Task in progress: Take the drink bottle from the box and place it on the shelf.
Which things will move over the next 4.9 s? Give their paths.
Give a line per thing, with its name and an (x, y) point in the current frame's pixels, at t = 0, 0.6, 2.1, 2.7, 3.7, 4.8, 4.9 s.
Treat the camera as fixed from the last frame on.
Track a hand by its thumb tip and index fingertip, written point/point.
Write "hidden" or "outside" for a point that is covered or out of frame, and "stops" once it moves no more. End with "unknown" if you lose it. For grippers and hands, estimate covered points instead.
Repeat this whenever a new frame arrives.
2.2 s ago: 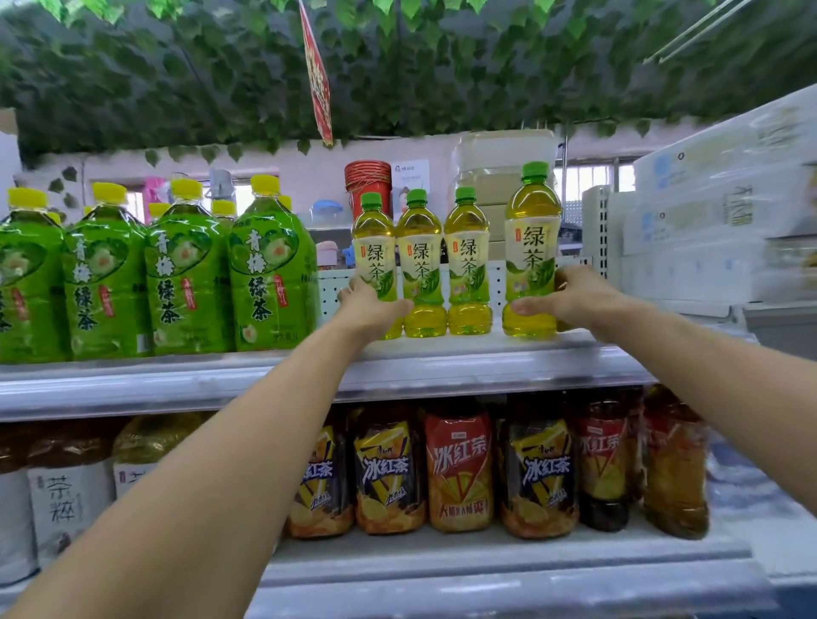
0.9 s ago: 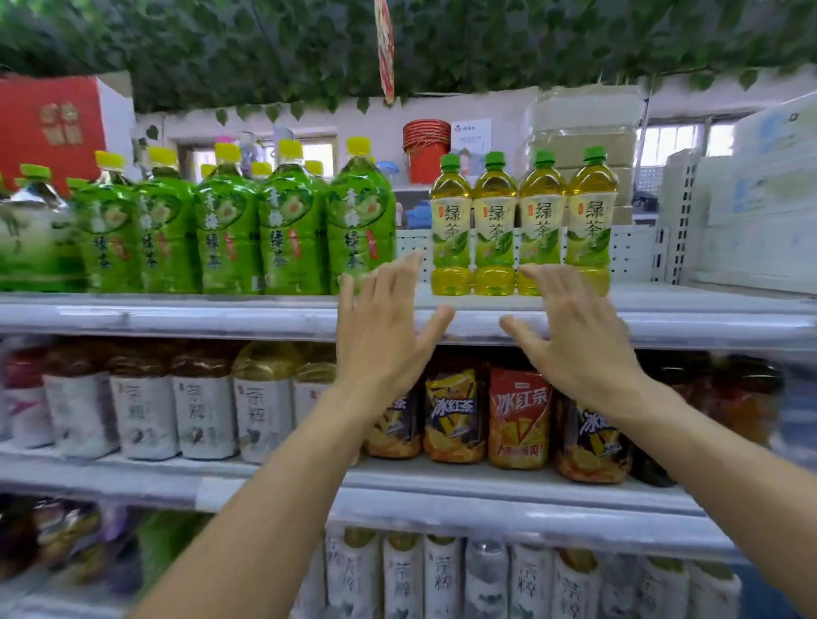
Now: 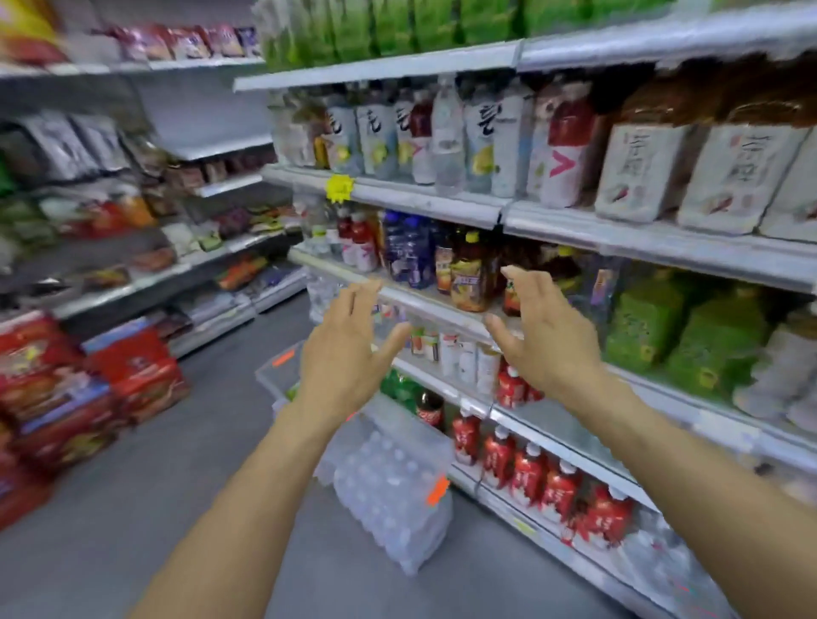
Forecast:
small green tea bottle with green cap: hidden hidden (304, 390) (296, 365) (377, 333) outside outside
small green tea bottle with green cap: hidden hidden (337, 408) (314, 376) (416, 381) outside outside
left hand: (405, 317)/(379, 274) (293, 310)/(280, 297) (300, 398)/(298, 386) (297, 368)/(296, 372) (387, 336)/(397, 326) outside outside
right hand: (489, 313)/(506, 268) (355, 306)/(365, 291) (324, 410)/(340, 410) (308, 361)/(323, 382) (403, 365)/(419, 379) outside outside

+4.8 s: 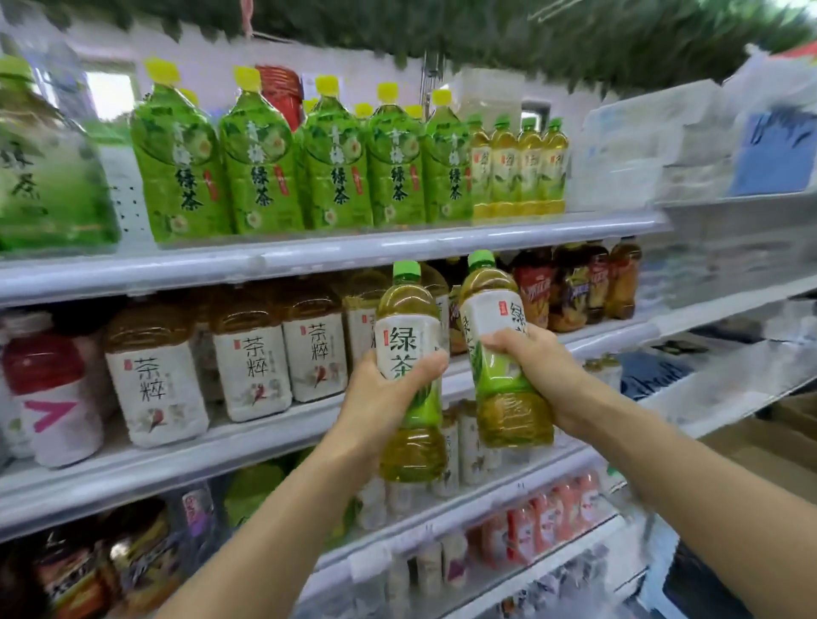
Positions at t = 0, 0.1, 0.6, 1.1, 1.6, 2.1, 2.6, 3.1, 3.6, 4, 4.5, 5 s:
small green tea bottle with green cap: (410, 370) (447, 342) (579, 234) (581, 174) (561, 188) (559, 189) (562, 188) (564, 182) (545, 138) (521, 159) (515, 162) (564, 158)
small green tea bottle with green cap: (502, 348) (526, 315) (616, 199) (617, 132) (591, 164) (595, 168) (577, 171) (593, 168) stops
left hand: (447, 356)/(419, 348) (480, 327)/(446, 324) (598, 219)/(548, 236) (601, 164)/(571, 176) (574, 174)/(547, 186) (570, 174)/(548, 188) (577, 172)/(547, 186) (584, 171)/(553, 182) (547, 140)/(518, 139) (517, 185)/(509, 182) (510, 197)/(493, 190) (541, 267)/(495, 238)
right hand: (479, 342)/(478, 341) (507, 307)/(505, 309) (602, 202)/(600, 194) (605, 141)/(614, 121) (578, 178)/(589, 159) (583, 199)/(590, 187) (568, 201)/(570, 191) (574, 181)/(561, 180) (525, 191)/(517, 171) (497, 200)/(492, 183) (489, 203)/(485, 190) (539, 265)/(534, 227)

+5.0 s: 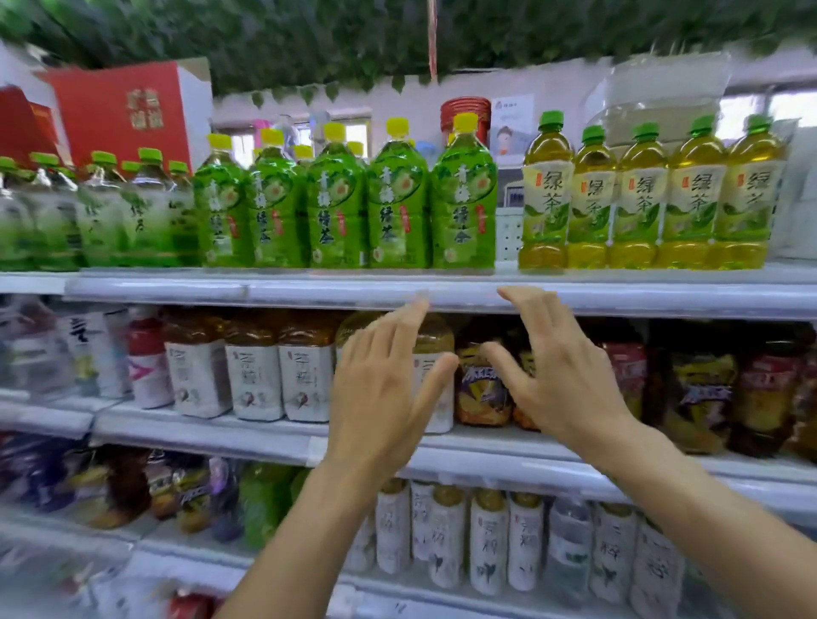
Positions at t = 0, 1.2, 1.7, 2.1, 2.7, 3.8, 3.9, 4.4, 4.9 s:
small green tea bottle with green cap: hidden hidden outside outside outside outside outside outside (43, 507)
left hand: (451, 350)/(424, 300) outside outside outside outside outside outside outside outside/(5, 447)
right hand: (484, 345)/(498, 290) outside outside outside outside outside outside outside outside/(14, 513)

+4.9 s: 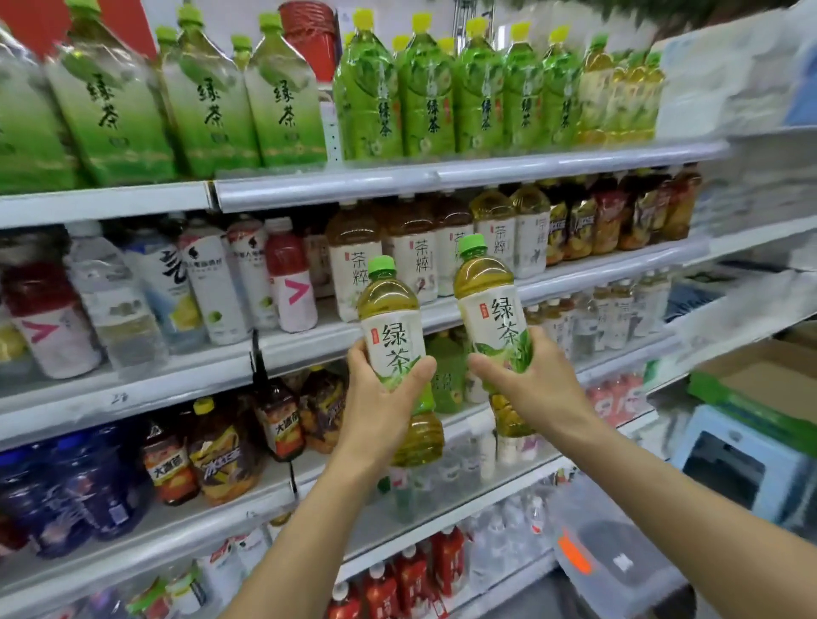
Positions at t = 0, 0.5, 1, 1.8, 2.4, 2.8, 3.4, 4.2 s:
small green tea bottle with green cap: (398, 361) (505, 242) (614, 177) (612, 120) (618, 114) (666, 74) (649, 93) (663, 93)
small green tea bottle with green cap: (495, 334) (577, 226) (678, 129) (620, 94) (628, 93) stops
left hand: (431, 354)/(382, 332) (530, 235)/(486, 218) (637, 168)/(599, 166) (634, 115)/(605, 108) (643, 109)/(610, 104) (686, 67)/(655, 69) (603, 125)/(572, 98) (629, 132)/(603, 99)
right hand: (469, 357)/(496, 337) (558, 235)/(575, 225) (672, 140)/(670, 136) (615, 105)/(621, 96) (635, 93)/(647, 81) (656, 124)/(656, 100) (630, 130)/(632, 118) (656, 133)/(661, 109)

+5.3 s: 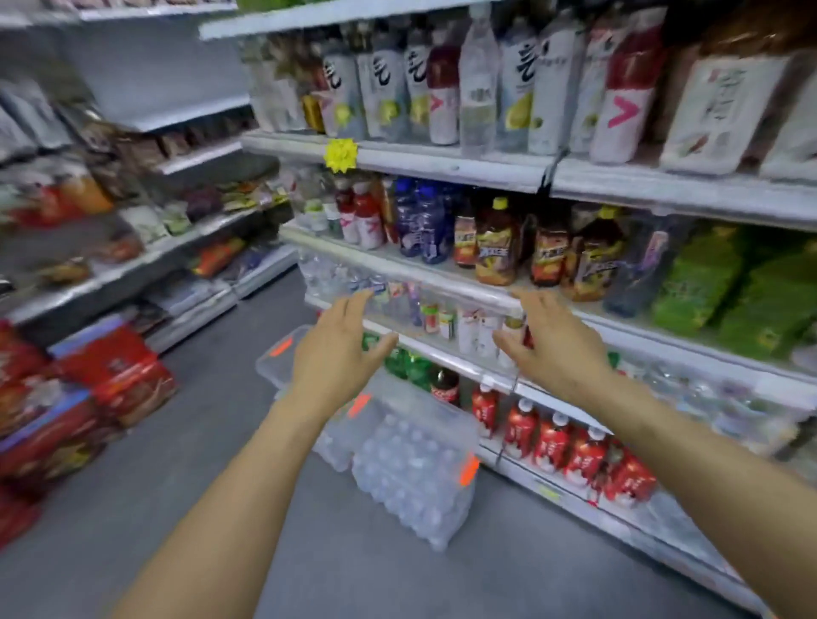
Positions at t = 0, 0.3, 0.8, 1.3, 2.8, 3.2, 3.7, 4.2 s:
small green tea bottle with green cap: hidden (313, 379) (313, 379) (313, 379) (320, 329) (356, 311) (466, 253) (760, 200)
small green tea bottle with green cap: hidden hidden (345, 400) (345, 400) (346, 340) (406, 336) (541, 294) outside
left hand: (393, 329)/(369, 284) (291, 306)/(269, 283) (276, 335)/(268, 327) (299, 365)/(297, 363) (322, 338)/(327, 333) (366, 318)/(369, 308) (483, 272)/(484, 240) (807, 220)/(788, 177)
right hand: (497, 326)/(512, 286) (389, 306)/(400, 283) (332, 334)/(341, 327) (319, 381)/(335, 384) (331, 348)/(351, 341) (377, 347)/(411, 339) (496, 310)/(537, 295) outside

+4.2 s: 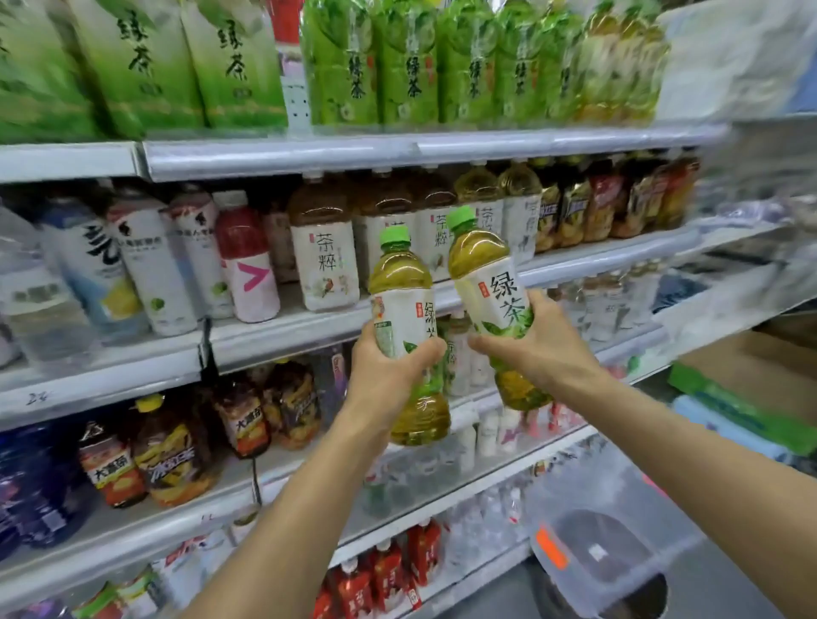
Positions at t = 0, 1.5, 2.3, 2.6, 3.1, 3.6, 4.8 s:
small green tea bottle with green cap: (407, 336) (656, 99) (638, 99) (674, 86) (739, 31) (685, 73) (692, 72)
small green tea bottle with green cap: (494, 308) (715, 53) (666, 70) (674, 68) stops
left hand: (444, 343)/(409, 313) (678, 89)/(657, 90) (669, 88)/(632, 87) (710, 84)/(659, 78) (641, 76)/(602, 50) (602, 105)/(574, 77) (604, 104)/(576, 82)
right hand: (465, 340)/(494, 309) (705, 67)/(710, 53) (653, 90)/(663, 77) (701, 97)/(670, 87) (711, 60)/(717, 51) (669, 96)/(666, 90) (612, 104)/(624, 91)

